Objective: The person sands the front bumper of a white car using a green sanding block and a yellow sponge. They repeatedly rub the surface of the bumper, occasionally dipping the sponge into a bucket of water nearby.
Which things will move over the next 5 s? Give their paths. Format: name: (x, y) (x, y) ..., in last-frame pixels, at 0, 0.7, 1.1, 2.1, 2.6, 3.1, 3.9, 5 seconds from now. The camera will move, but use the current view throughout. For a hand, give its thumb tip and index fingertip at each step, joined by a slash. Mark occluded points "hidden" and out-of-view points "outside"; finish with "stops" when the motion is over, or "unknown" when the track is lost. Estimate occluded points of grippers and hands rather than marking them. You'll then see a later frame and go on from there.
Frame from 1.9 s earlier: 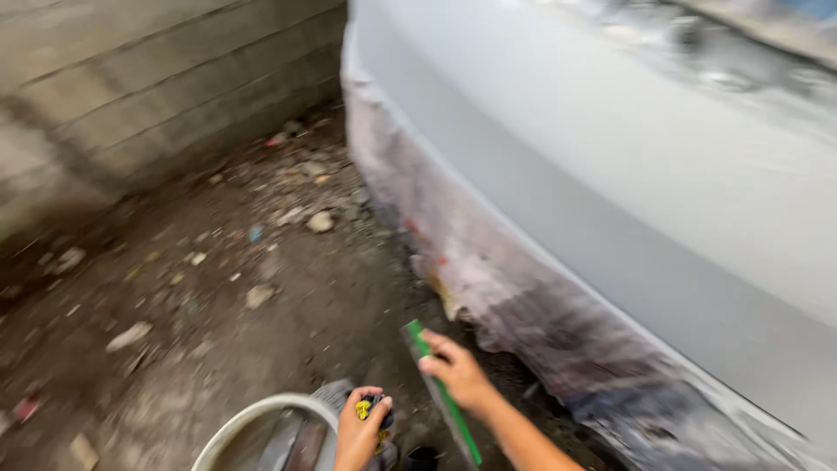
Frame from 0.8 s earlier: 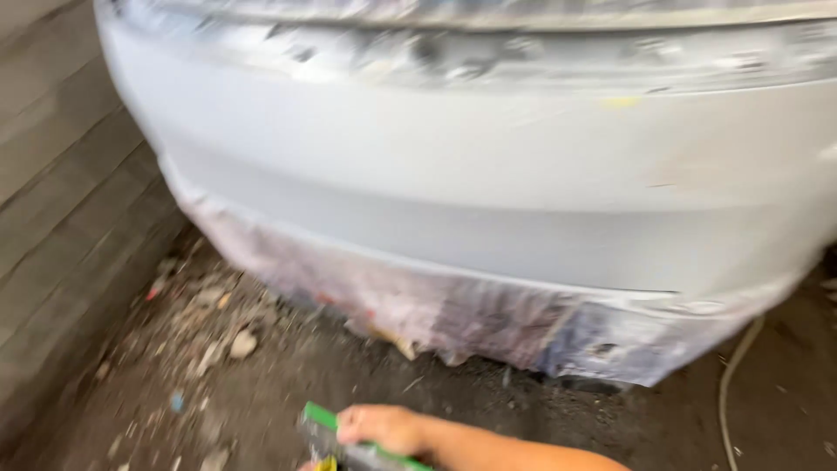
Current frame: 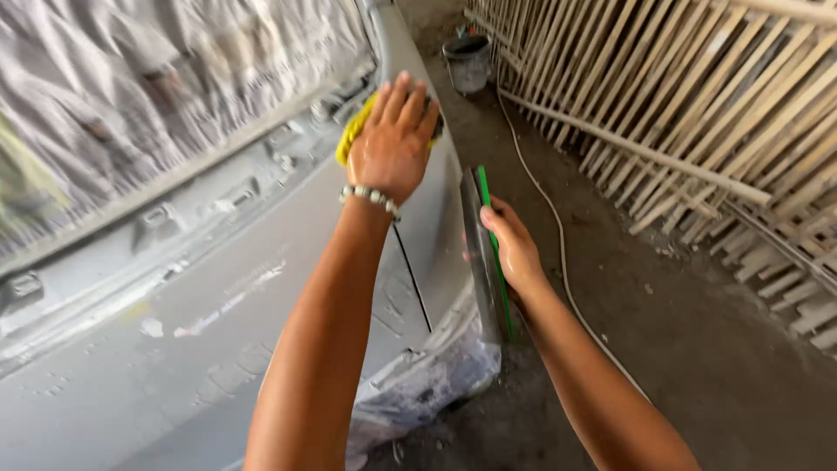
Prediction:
green sanding block: (487, 255) (480, 339) (477, 270) (512, 273) (486, 306) (486, 313) (462, 284) (247, 257)
yellow and black sponge: (386, 127) (409, 244) (376, 65) (424, 185) (405, 288) (353, 197) (321, 245) (169, 355)
left hand: (429, 148)/(437, 109) (431, 245)/(440, 206) (420, 58)/(406, 19) (454, 198)/(443, 191) (434, 304)/(441, 280) (389, 205)/(398, 173) (339, 256)/(329, 227) (180, 360)/(159, 337)
right hand: (490, 215)/(478, 205) (482, 299)/(475, 288) (470, 227)/(462, 209) (507, 229)/(497, 225) (481, 266)/(469, 262) (476, 273)/(463, 270) (434, 255)/(428, 221) (216, 244)/(197, 197)

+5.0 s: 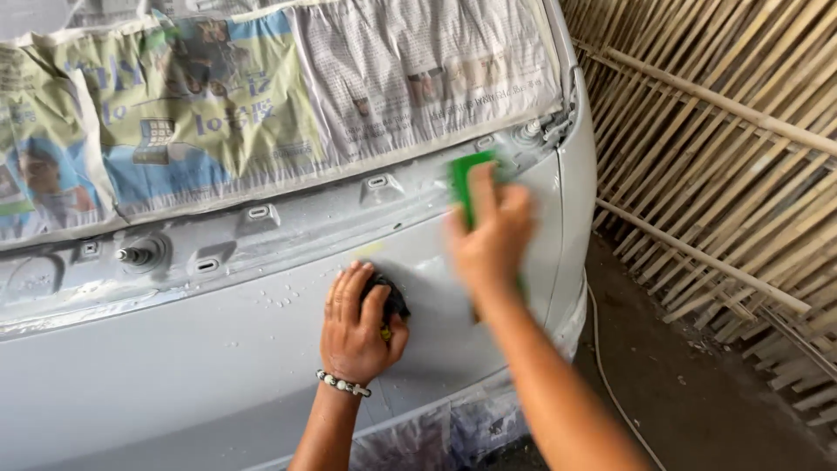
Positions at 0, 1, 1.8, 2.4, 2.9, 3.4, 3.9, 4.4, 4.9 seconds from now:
green sanding block: (484, 233) (523, 222) (525, 266) (564, 228) (561, 272) (583, 253) (458, 349) (447, 302) (483, 246)
yellow and black sponge: (383, 306) (390, 314) (431, 288) (437, 291) (446, 291) (435, 302) (382, 341) (358, 339) (361, 343)
left hand: (386, 314)/(383, 287) (395, 315)/(386, 292) (435, 284)/(440, 244) (444, 288)/(444, 251) (454, 285)/(449, 265) (444, 289)/(439, 277) (385, 327)/(384, 308) (371, 346)/(363, 318) (369, 343)/(359, 315)
right hand: (449, 219)/(470, 174) (489, 200)/(517, 156) (497, 240)/(529, 196) (531, 226)/(562, 183) (526, 266)/(552, 221) (547, 239)/(584, 203) (440, 325)/(466, 284) (423, 306)/(428, 261) (425, 235)/(448, 189)

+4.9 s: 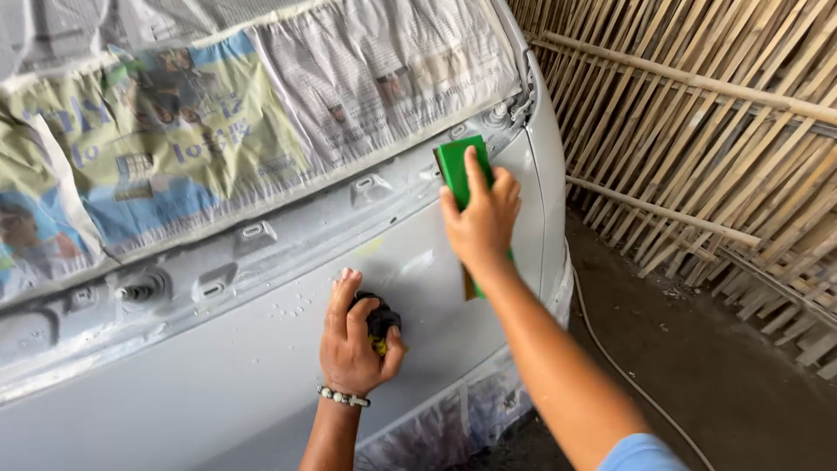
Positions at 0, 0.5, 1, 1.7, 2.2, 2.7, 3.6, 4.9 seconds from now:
green sanding block: (473, 216) (426, 264) (426, 242) (392, 264) (456, 231) (402, 279) (521, 196) (517, 327)
yellow and black sponge: (378, 324) (377, 324) (367, 330) (358, 330) (367, 329) (364, 326) (417, 288) hidden
left hand: (385, 324)/(372, 299) (392, 326)/(374, 298) (372, 333)/(346, 306) (369, 333)/(340, 308) (372, 333)/(345, 307) (370, 333)/(345, 306) (422, 287)/(409, 270) (511, 181)/(518, 161)
right hand: (419, 216)/(433, 168) (393, 254)/(401, 203) (375, 244)/(378, 193) (359, 253)/(362, 202) (406, 223)/(418, 174) (375, 277)/(354, 243) (482, 188)/(510, 145) (506, 311)/(528, 275)

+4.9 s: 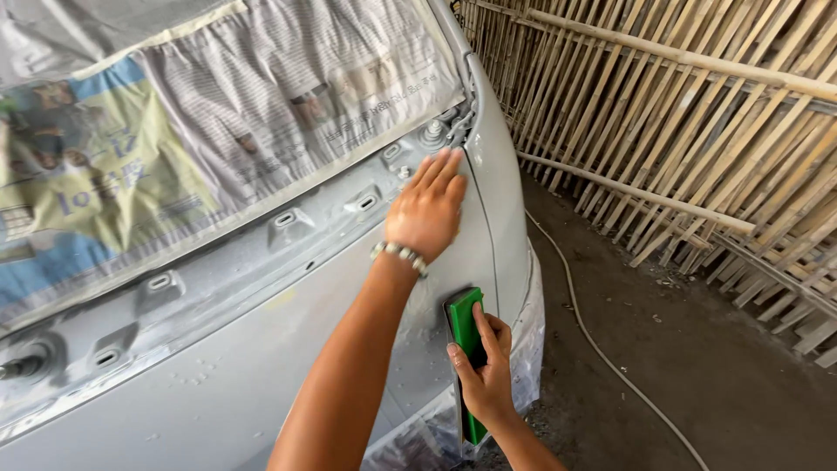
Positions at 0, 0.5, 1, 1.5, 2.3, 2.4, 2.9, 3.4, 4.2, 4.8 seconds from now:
green sanding block: (468, 366) (488, 349) (424, 337) (331, 395) (357, 361) (436, 314) (484, 291) (409, 369) (353, 419) (436, 361)
yellow and black sponge: hidden hidden (326, 356) (292, 382) (289, 366) (296, 366) (300, 369) (295, 374) (348, 348) (355, 340)
left hand: (455, 209)/(461, 187) (453, 289)/(460, 265) (327, 364)/(338, 329) (303, 357)/(306, 329) (293, 358)/(317, 316) (301, 358)/(322, 325) (313, 358)/(312, 335) (313, 356)/(312, 330) (357, 344)/(367, 328) (366, 337)/(377, 321)
right hand: (457, 349)/(481, 307) (487, 321)/(506, 292) (404, 324)/(438, 289) (332, 386)/(359, 356) (348, 358)/(375, 322) (414, 290)/(454, 260) (473, 265)/(509, 245) (419, 323)/(465, 302) (371, 378)/(416, 359) (434, 338)/(471, 329)

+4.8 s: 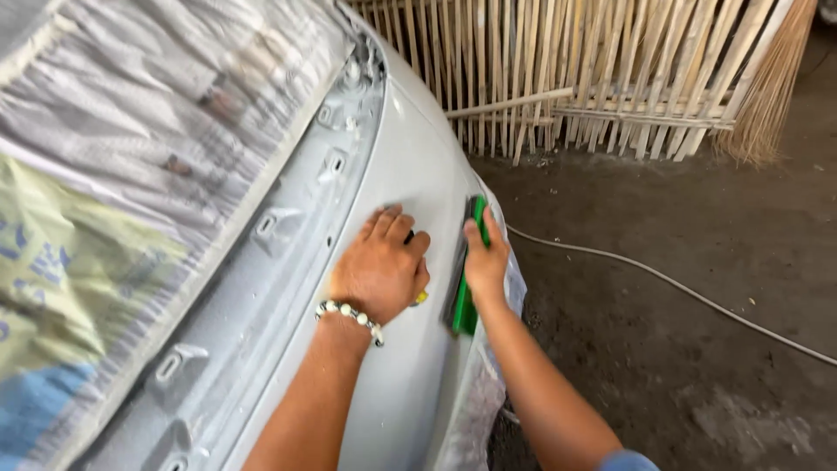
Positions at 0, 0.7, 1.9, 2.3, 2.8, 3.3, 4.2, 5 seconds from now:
green sanding block: (469, 266) (466, 242) (454, 289) (456, 258) (463, 226) (469, 232) (467, 244) (462, 280)
yellow and black sponge: (411, 272) (416, 267) (418, 269) (423, 270) (429, 257) (435, 251) (441, 255) (425, 288)
left hand: (420, 262)/(419, 243) (421, 255)/(420, 242) (424, 254)/(423, 240) (428, 251)/(425, 234) (433, 239)/(429, 221) (440, 239)/(437, 216) (443, 235)/(440, 216) (431, 281)/(433, 249)
right hand: (459, 246)/(478, 224) (461, 213)/(476, 198) (449, 251)/(466, 225) (450, 229)/(466, 199) (454, 191)/(467, 171) (458, 200)/(471, 176) (456, 195)/(467, 170) (459, 251)/(475, 227)

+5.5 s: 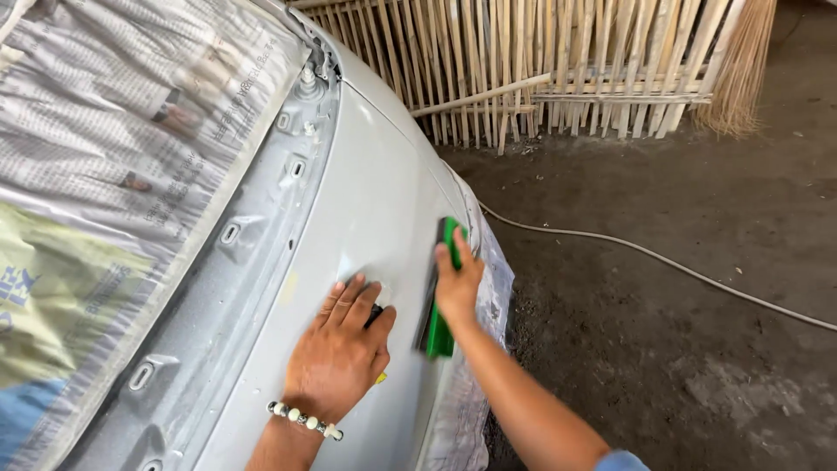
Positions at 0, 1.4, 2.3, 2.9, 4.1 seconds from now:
green sanding block: (442, 288) (448, 304) (414, 389) (444, 296) (445, 323)
right hand: (431, 261)/(450, 239) (441, 277)/(454, 257) (411, 337)/(434, 303) (437, 267)/(454, 248) (437, 307)/(456, 283)

